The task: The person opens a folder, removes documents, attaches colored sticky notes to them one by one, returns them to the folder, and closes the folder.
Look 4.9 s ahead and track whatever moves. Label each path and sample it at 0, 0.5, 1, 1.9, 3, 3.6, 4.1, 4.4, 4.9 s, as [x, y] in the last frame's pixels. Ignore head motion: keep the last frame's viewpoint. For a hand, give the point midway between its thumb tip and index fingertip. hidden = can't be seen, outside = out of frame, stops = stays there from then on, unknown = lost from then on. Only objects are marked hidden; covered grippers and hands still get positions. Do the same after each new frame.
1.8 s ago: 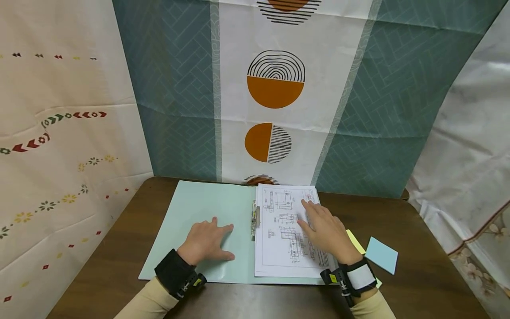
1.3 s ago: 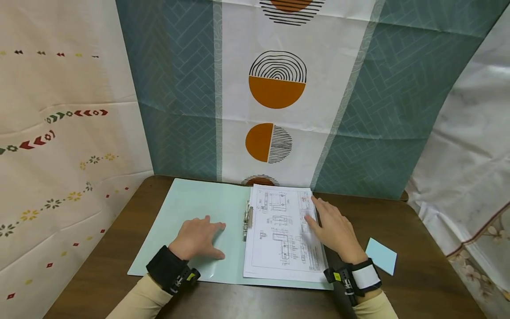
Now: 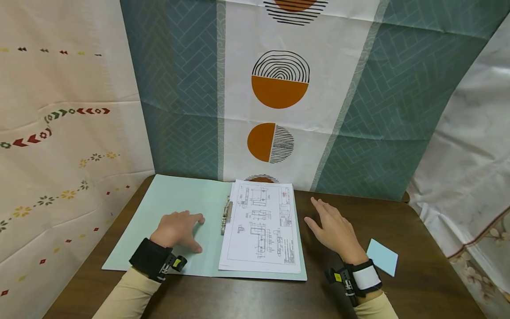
right hand: [308, 210] [308, 207] [310, 203] [301, 206] [291, 211] [290, 210] [288, 214] [281, 222] [279, 225]

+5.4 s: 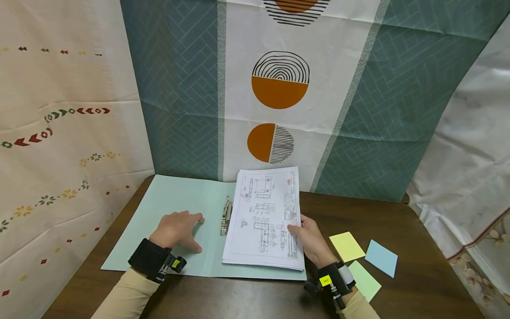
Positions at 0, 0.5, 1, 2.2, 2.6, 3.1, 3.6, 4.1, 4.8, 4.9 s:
stack of technical drawings: [265, 215] [275, 206] [277, 207] [310, 212] [297, 228] [289, 234] [284, 245] [282, 250] stops
right hand: [285, 219] [295, 211] [298, 212] [329, 219] [319, 231] [312, 236] [306, 245] stops

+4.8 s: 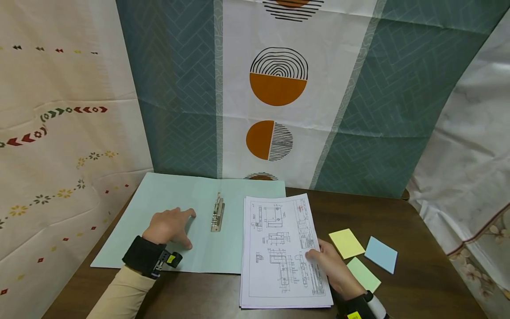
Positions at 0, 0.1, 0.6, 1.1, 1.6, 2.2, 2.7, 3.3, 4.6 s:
right hand: [302, 247] [304, 244] [309, 237] [312, 234] [311, 233] [320, 227] [339, 227] [360, 239] [370, 256]

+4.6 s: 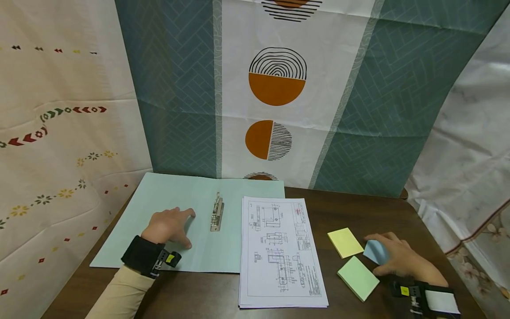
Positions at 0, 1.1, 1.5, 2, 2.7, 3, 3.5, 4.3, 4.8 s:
blue sticky note pad: [378, 253] [378, 255] [376, 253] [376, 240] [373, 223] [373, 223] [374, 223] [349, 222] [318, 233]
left hand: [189, 232] [188, 233] [188, 233] [188, 233] [190, 230] [190, 222] [196, 208] [198, 211] [200, 213]
right hand: [368, 255] [370, 256] [369, 253] [368, 239] [369, 225] [368, 225] [370, 224] [346, 224] [314, 237]

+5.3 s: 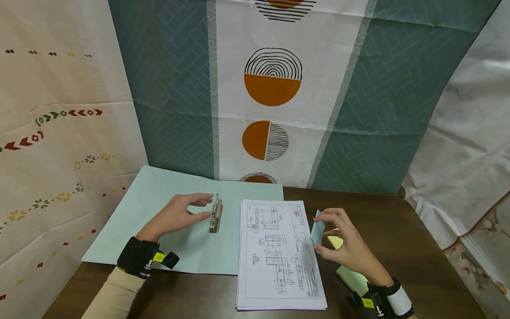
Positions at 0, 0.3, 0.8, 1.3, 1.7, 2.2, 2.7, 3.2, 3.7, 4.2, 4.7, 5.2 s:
blue sticky note pad: [318, 230] [318, 230] [317, 229] [313, 228] [307, 226] [300, 225] [293, 220] [291, 221] [283, 213] [288, 218] stops
left hand: [209, 205] [211, 204] [232, 214] [250, 218] [257, 220] [272, 218] [285, 221] [281, 229] [268, 218] [273, 221] stops
right hand: [313, 235] [313, 235] [313, 234] [310, 232] [303, 231] [296, 228] [288, 224] [284, 227] [299, 212] [300, 211] [298, 220] [299, 220]

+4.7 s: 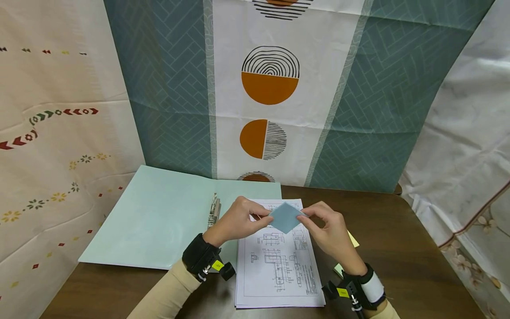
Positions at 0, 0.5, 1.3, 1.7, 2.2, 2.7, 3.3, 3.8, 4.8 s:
blue sticky note pad: [285, 217] [286, 218] [276, 229] [269, 203] [279, 213] [282, 216] [275, 229] [268, 209] [280, 223]
left hand: [272, 221] [271, 220] [273, 221] [259, 196] [269, 208] [267, 211] [273, 227] [261, 207] [267, 214]
right hand: [296, 219] [297, 219] [285, 227] [290, 221] [287, 224] [291, 223] [285, 230] [292, 218] [286, 231]

